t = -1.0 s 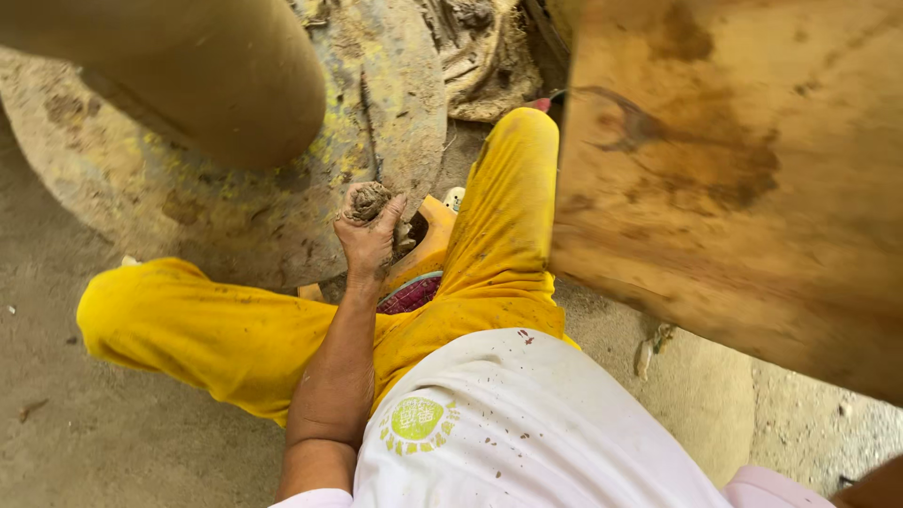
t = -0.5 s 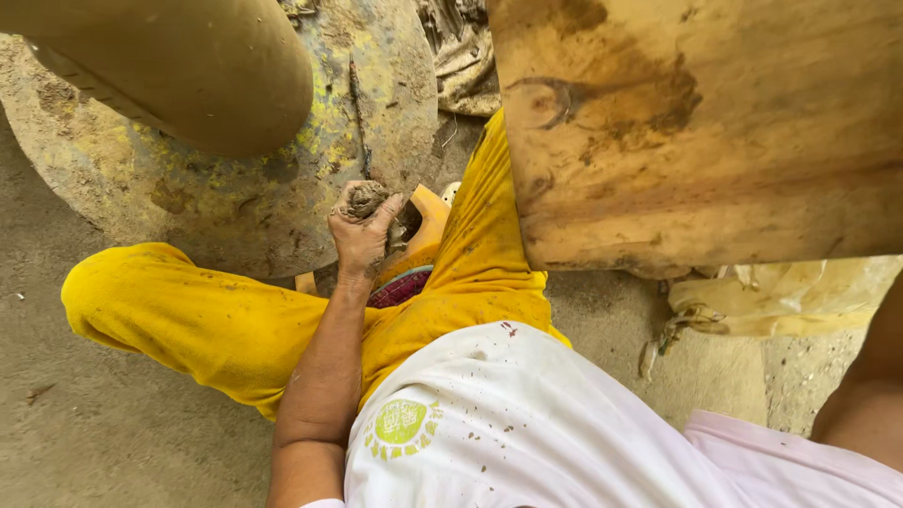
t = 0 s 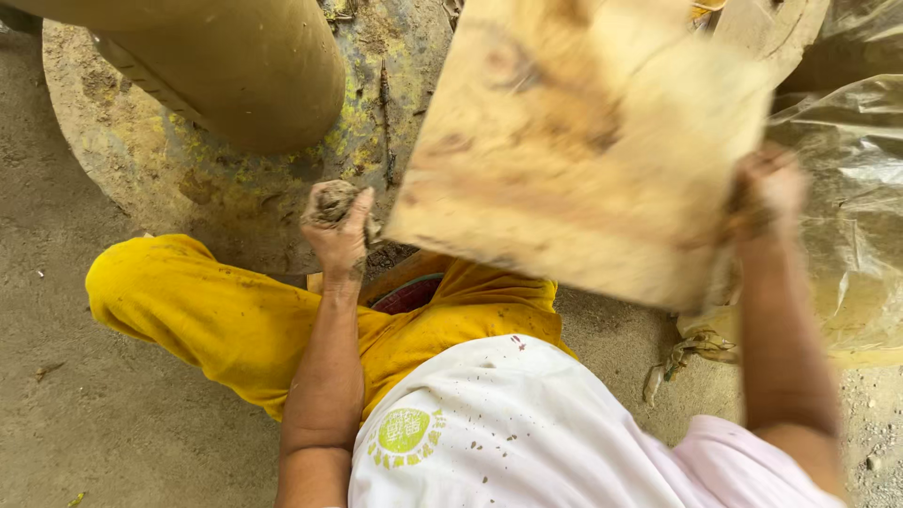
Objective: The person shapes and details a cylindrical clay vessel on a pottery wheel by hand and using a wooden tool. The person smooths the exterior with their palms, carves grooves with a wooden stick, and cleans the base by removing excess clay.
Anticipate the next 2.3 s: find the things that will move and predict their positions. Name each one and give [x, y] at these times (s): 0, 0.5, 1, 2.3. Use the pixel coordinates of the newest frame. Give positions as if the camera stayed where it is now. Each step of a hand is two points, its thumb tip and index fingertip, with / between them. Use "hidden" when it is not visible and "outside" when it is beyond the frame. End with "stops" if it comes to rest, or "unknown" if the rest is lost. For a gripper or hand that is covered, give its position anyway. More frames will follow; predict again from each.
stained plywood board: [590, 127] [561, 161] [544, 146] [543, 153]
lump of wet clay: [334, 205] [319, 189] [447, 196] [455, 209]
left hand: [364, 192]/[353, 193] [352, 169]/[323, 172] [430, 187]/[438, 176] [434, 197]/[437, 178]
right hand: [725, 169]/[742, 164] [675, 229]/[679, 224] [616, 203]/[627, 197] [660, 197]/[681, 187]

